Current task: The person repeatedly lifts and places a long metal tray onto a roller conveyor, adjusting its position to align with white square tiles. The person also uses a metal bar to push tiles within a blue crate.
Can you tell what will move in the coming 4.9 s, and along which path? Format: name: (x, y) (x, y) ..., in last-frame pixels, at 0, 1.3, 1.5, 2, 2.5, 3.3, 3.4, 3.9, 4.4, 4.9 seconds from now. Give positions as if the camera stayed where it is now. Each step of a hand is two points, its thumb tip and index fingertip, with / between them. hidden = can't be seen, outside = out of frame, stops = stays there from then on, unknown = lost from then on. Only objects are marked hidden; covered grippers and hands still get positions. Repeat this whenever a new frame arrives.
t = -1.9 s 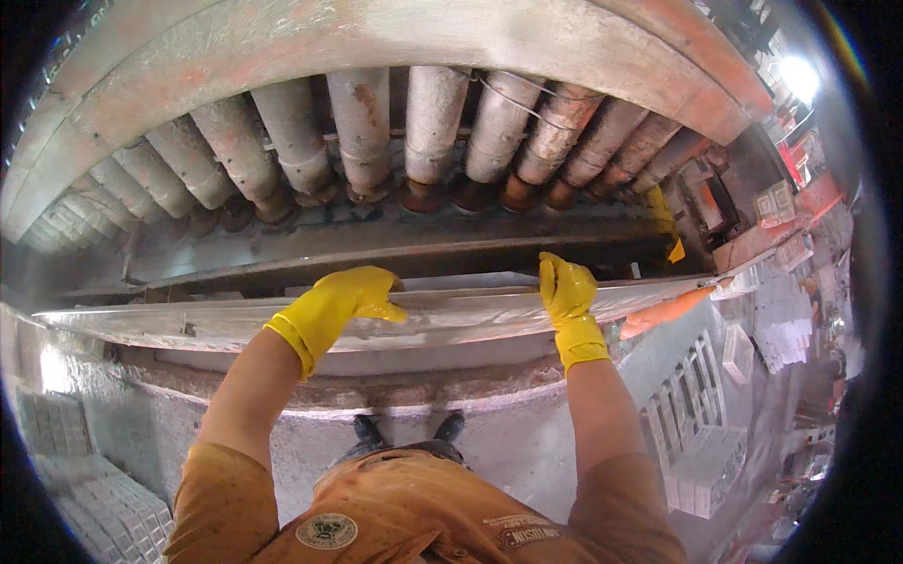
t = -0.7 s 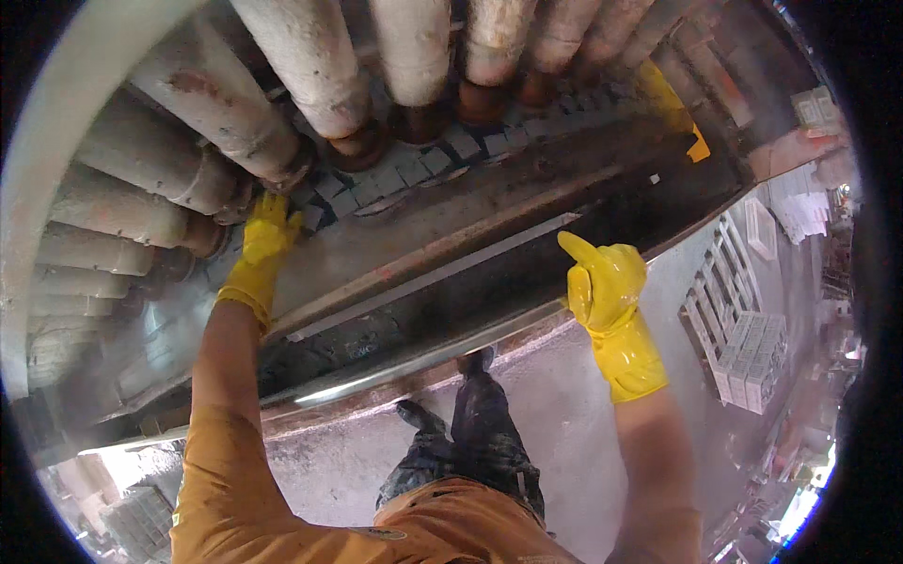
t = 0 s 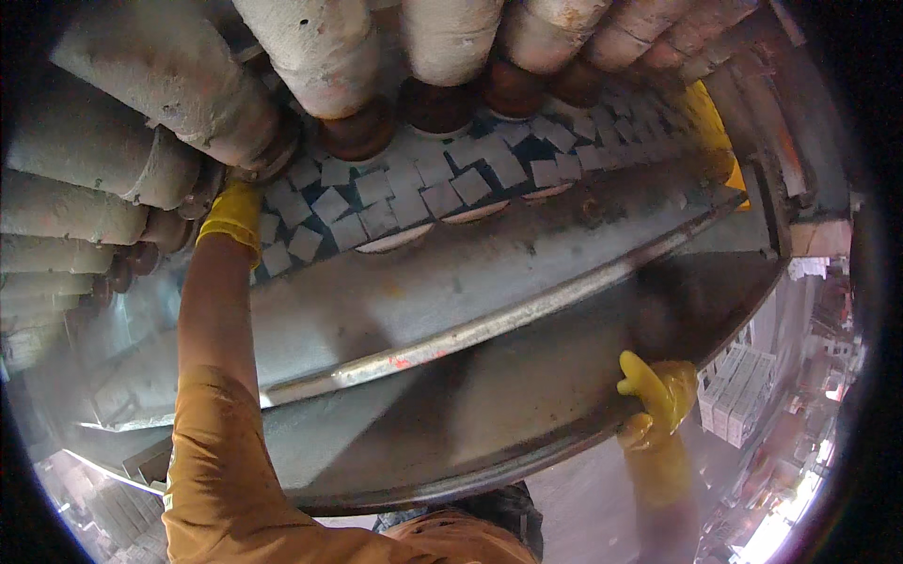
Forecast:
small white square tile: hidden (252, 166) (263, 245) (284, 276) hidden hidden hidden hidden hidden hidden
left hand: (263, 167)/(245, 159) (247, 174)/(240, 164) (257, 262)/(256, 238) (281, 287)/(284, 268) (300, 306)/(289, 263) (277, 491)/(220, 484) (316, 500)/(269, 486) outside outside outside
right hand: (631, 424)/(629, 359) (614, 435)/(612, 385) (614, 436)/(611, 387) (618, 424)/(615, 373) (620, 407)/(615, 369) (610, 317)/(615, 289) (586, 300)/(595, 267) (256, 399)/(289, 358) (246, 404)/(280, 358) (298, 367)/(332, 321)

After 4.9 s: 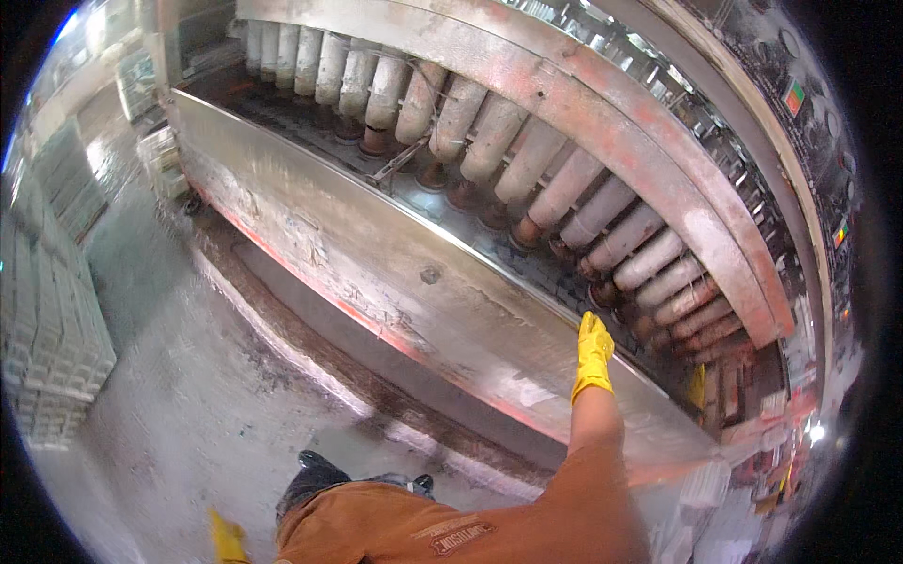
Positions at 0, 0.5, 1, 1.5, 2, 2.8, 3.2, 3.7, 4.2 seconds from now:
left hand: (194, 449)/(181, 433) (163, 413)/(153, 397) (157, 381)/(150, 375) (148, 333)/(143, 342) (172, 143)/(170, 132) (206, 111)/(201, 109) stops
right hand: (578, 310)/(587, 313) (417, 235)/(448, 207) (263, 173)/(282, 154) (249, 145)/(275, 137) (302, 146)/(334, 140) (303, 140)/(330, 131) (302, 137)/(330, 129) (292, 136)/(315, 136) (295, 131)/(308, 140)

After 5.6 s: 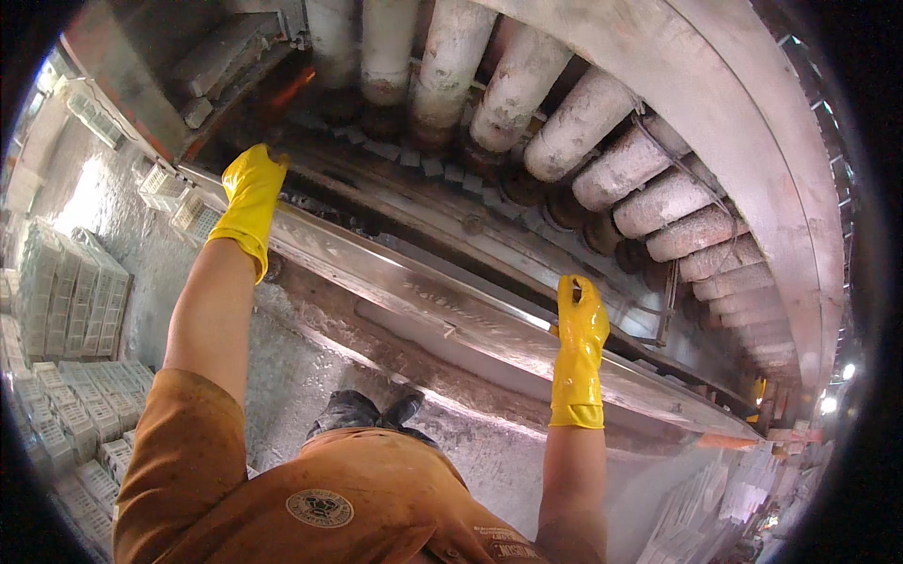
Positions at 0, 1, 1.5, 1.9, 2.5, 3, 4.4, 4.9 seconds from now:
left hand: (286, 156)/(266, 153) (277, 174)/(259, 171) (268, 186)/(256, 185) (270, 186)/(257, 187) (274, 187)/(260, 189) (276, 189)/(261, 195) (271, 167)/(259, 171) (273, 165)/(263, 161)
right hand: (566, 279)/(573, 281) (559, 305)/(570, 304) (552, 321)/(563, 318) (550, 324)/(571, 314) (554, 323)/(570, 316) (562, 320)/(575, 317) (600, 300)/(609, 302) (608, 298)/(614, 302)

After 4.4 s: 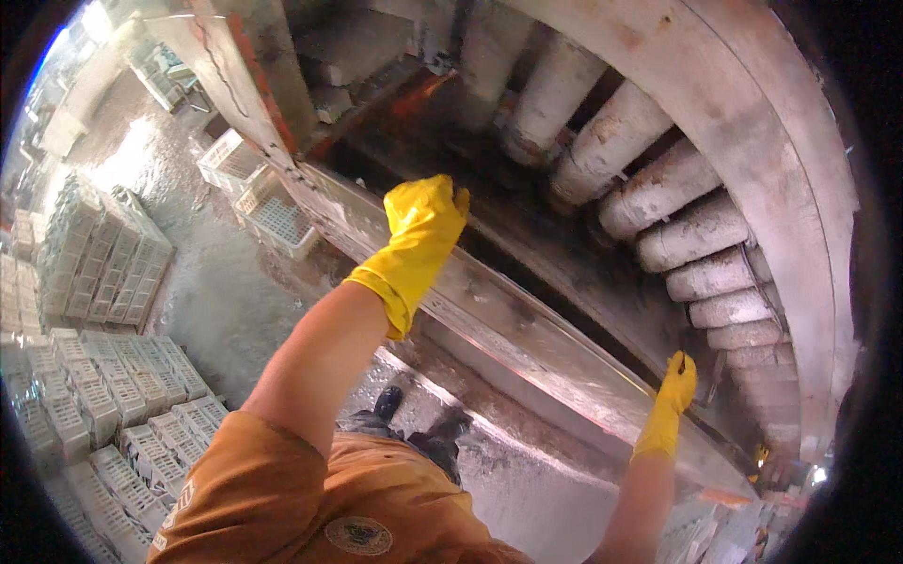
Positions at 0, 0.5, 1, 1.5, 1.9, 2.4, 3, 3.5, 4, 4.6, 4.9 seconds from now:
left hand: (465, 191)/(444, 189) (470, 190)/(453, 181) (467, 209)/(452, 198) (460, 219)/(445, 208) (463, 222)/(445, 210) (462, 221)/(443, 204) (448, 234)/(429, 183) (557, 350)/(564, 308) (619, 399)/(615, 385) (622, 397)/(637, 362) (622, 384)/(650, 353)
right hand: (677, 353)/(679, 355) (682, 352)/(683, 355) (677, 368)/(678, 371) (674, 377)/(675, 380) (684, 387)/(703, 403) (681, 396)/(693, 416) (679, 394)/(691, 407) (677, 388)/(692, 402) (674, 382)/(689, 388) (515, 510)/(515, 504) outside

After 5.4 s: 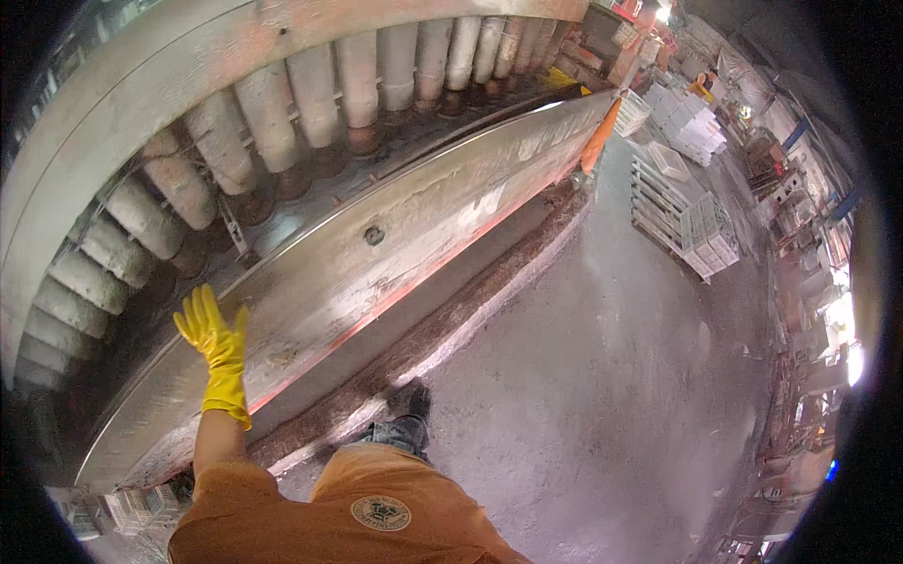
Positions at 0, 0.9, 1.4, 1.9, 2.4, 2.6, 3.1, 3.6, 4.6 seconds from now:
left hand: (235, 308)/(201, 284) (393, 199)/(369, 176) (364, 202)/(338, 202) (396, 166)/(375, 153) (407, 164)/(378, 154) (409, 169)/(385, 155) (409, 169)/(385, 156) (484, 147)/(469, 134) (496, 150)/(471, 137)
right hand: (573, 530)/(582, 532) (630, 255)/(640, 256) (515, 116)/(521, 123) (521, 120)/(532, 127) (524, 119)/(529, 125) (524, 120)/(529, 124) (524, 121)/(527, 124) (517, 120)/(523, 126) (566, 217)/(563, 213)

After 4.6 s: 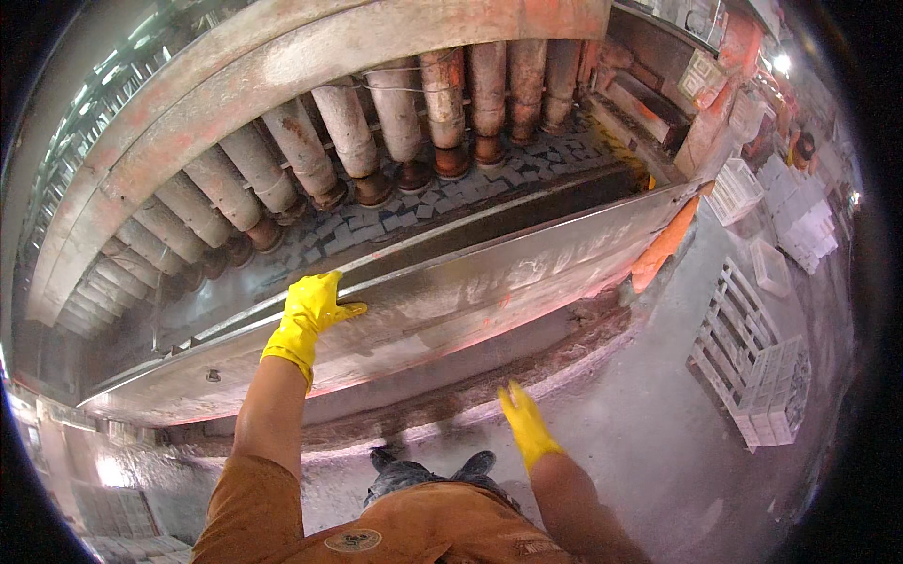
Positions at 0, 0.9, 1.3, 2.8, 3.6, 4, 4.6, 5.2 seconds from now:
left hand: (364, 307)/(338, 279) (357, 294)/(325, 261) (362, 300)/(331, 271) (363, 306)/(340, 279) (449, 286)/(410, 241) (446, 281)/(416, 244) (434, 295)/(394, 283) (737, 276)/(731, 286)
right hand: (503, 398)/(514, 384) (543, 470)/(550, 461) (568, 537)/(577, 537) (558, 526)/(565, 530) (631, 490)/(627, 494) (623, 471)/(622, 475) (687, 390)/(682, 396) (753, 295)/(741, 301)

